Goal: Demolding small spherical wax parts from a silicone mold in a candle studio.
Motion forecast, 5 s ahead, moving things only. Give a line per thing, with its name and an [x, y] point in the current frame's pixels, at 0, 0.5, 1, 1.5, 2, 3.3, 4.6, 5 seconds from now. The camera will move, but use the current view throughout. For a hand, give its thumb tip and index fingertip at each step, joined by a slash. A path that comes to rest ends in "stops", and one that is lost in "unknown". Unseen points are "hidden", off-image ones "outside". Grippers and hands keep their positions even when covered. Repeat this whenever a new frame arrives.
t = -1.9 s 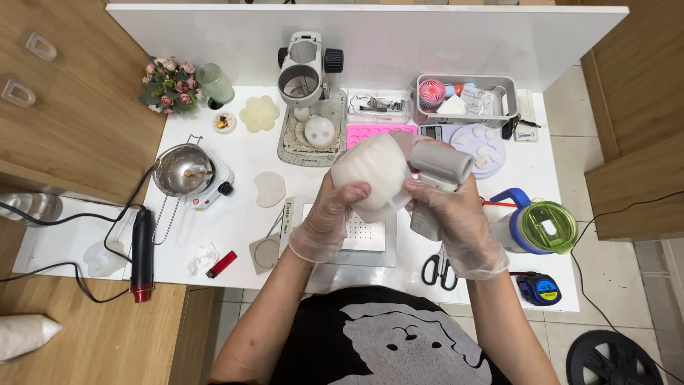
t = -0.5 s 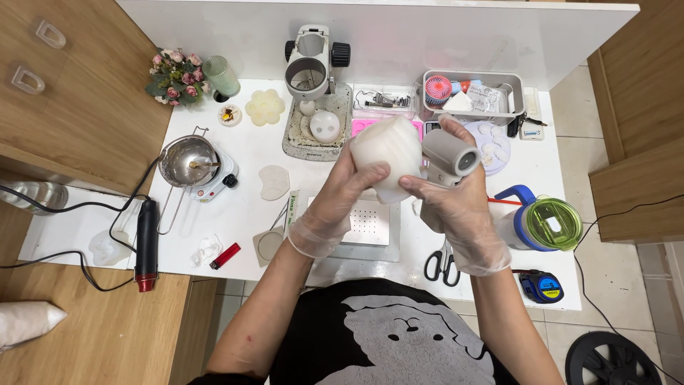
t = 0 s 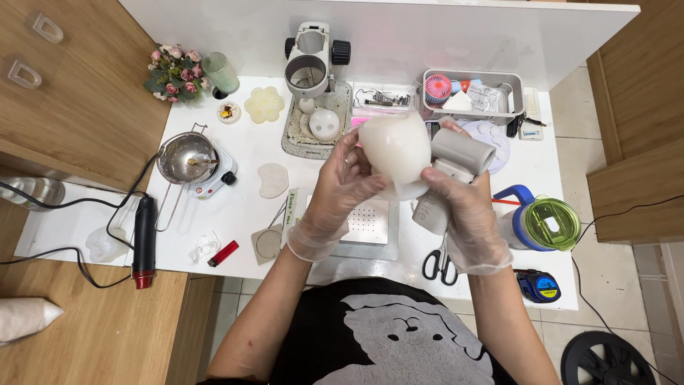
round translucent silicone mold with wax: [395, 154] [359, 162] [350, 168] [350, 179] [350, 205] [357, 225] [340, 225] [340, 219]
grey handheld air blower: [454, 168] [443, 170] [423, 182] [410, 159] [386, 175] [381, 218] [363, 234] [363, 213]
left hand: [386, 181]/[368, 128] [377, 182]/[367, 136] [384, 197]/[322, 131] [382, 197]/[318, 147] [362, 247]/[312, 172] [355, 200]/[347, 207] [357, 203]/[350, 196] [358, 195]/[351, 190]
right hand: [424, 174]/[443, 123] [400, 185]/[428, 137] [390, 200]/[397, 157] [379, 181]/[388, 140] [368, 195]/[374, 139] [378, 234]/[378, 203] [369, 248]/[360, 212] [362, 226]/[360, 194]

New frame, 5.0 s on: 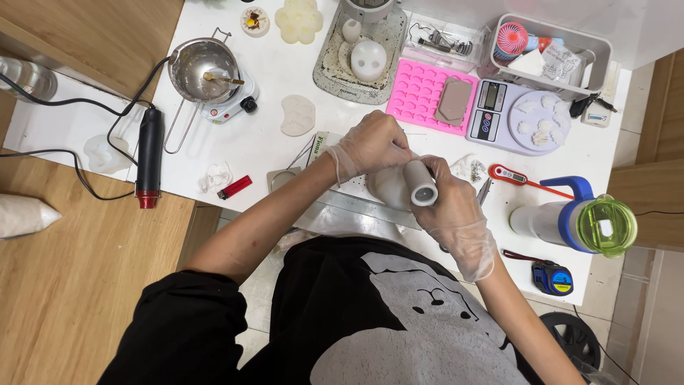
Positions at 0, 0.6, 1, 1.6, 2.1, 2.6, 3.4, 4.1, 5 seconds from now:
round translucent silicone mold with wax: [389, 184] [390, 185] [395, 182] [392, 188] [388, 178] [395, 168] [400, 179] [413, 181] [414, 176]
grey handheld air blower: [420, 184] [423, 180] [427, 168] [414, 177] [417, 179] [448, 168] [445, 147] [450, 155] [440, 152]
left hand: [414, 159]/[405, 151] [403, 156]/[401, 153] [399, 152]/[400, 150] [395, 151]/[394, 150] [406, 153]/[391, 146] [390, 140]/[387, 138] [404, 154]/[413, 144] [413, 153]/[398, 151] [406, 146]/[398, 152]
right hand: [415, 198]/[420, 162] [416, 197]/[417, 162] [419, 190]/[414, 159] [417, 200]/[401, 167] [417, 199]/[401, 161] [430, 185]/[438, 151] [427, 163]/[438, 137] [436, 174]/[436, 145] [428, 173]/[422, 152]

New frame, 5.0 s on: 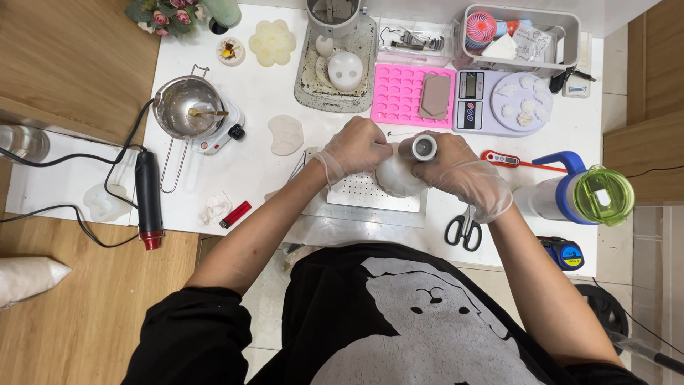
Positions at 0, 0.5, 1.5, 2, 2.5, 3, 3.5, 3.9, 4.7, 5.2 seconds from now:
grey handheld air blower: [419, 149] [435, 147] [413, 149] [411, 139] [413, 134] [413, 134] [420, 135] [427, 135] [435, 136] [431, 132]
left hand: [387, 148]/[380, 155] [390, 161]/[395, 140] [401, 144]/[401, 135] [395, 149]/[400, 135] [390, 142]/[402, 132] [388, 142]/[400, 133] [397, 140]/[400, 130] [395, 143]/[405, 144] [392, 147]/[404, 147] [390, 155]/[407, 148]
right hand: [411, 170]/[402, 152] [427, 171]/[417, 151] [403, 167]/[404, 138] [409, 164]/[402, 156] [410, 158]/[409, 155] [410, 159]/[412, 157] [415, 158]/[416, 156] [421, 158]/[418, 157] [431, 162]/[423, 158] [426, 156]/[420, 154]

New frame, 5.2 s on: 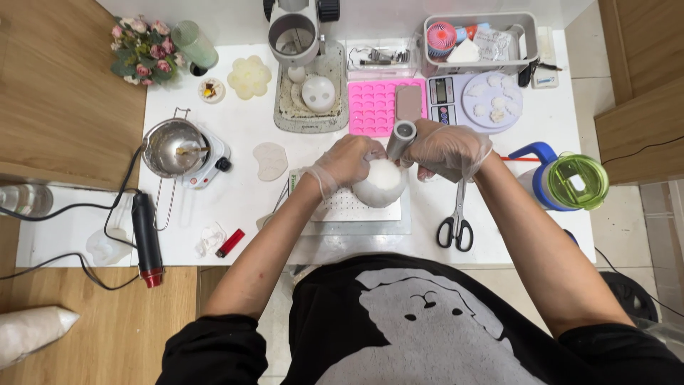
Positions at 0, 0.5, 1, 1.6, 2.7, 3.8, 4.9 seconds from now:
round translucent silicone mold with wax: [379, 182] [380, 183] [381, 185] [383, 187] [367, 185] [379, 184] [361, 187]
grey handheld air blower: [402, 140] [405, 142] [407, 146] [408, 153] [400, 155] [402, 152] [268, 217]
left hand: [368, 167]/[384, 158] [367, 170]/[386, 161] [357, 179]/[390, 162] [362, 177]/[387, 157] [356, 185]/[379, 165] [356, 186]/[382, 165] [231, 225]/[284, 194]
right hand: [400, 163]/[395, 162] [408, 167]/[401, 166] [412, 171]/[400, 166] [411, 177]/[404, 168] [390, 177]/[389, 169] [400, 174]/[397, 169] [255, 215]/[296, 172]

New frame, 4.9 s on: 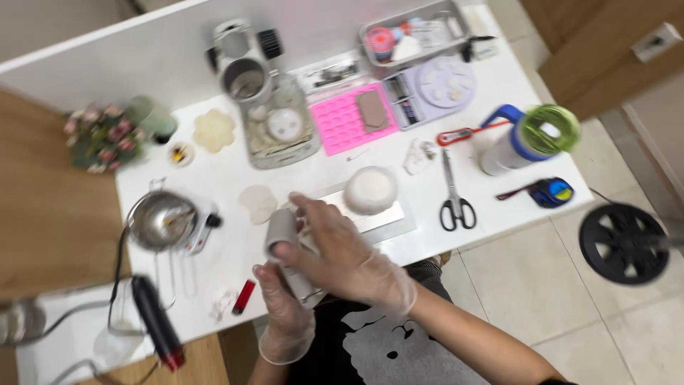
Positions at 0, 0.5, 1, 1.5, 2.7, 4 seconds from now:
grey handheld air blower: [289, 248] [141, 378] [195, 325] [254, 228] [350, 159] [349, 162]
metal tweezers: hidden hidden hidden [349, 175] [401, 195] [416, 195]
left hand: [256, 268]/[293, 221] [167, 355]/[157, 338] [220, 323]/[210, 309] [280, 239]/[272, 225] [376, 184]/[366, 159] [377, 188]/[367, 158]
right hand: [277, 250]/[299, 196] [278, 244]/[271, 230] [279, 225]/[280, 221] [343, 170]/[330, 158] [393, 195]/[403, 196] [404, 191]/[414, 197]

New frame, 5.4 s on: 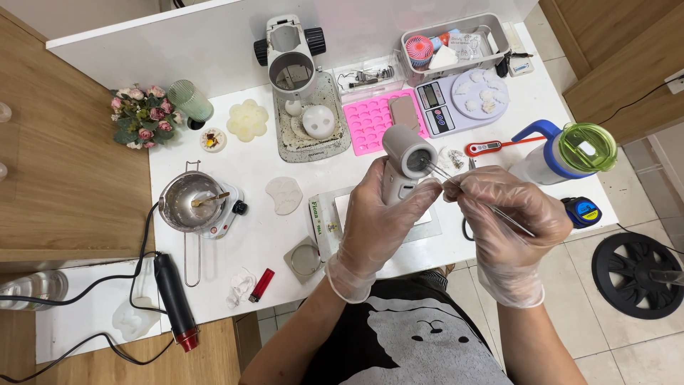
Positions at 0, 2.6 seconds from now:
grey handheld air blower: [405, 160] [416, 135]
metal tweezers: [479, 200] [495, 168]
left hand: [436, 187]/[419, 162] [442, 144]/[426, 142]

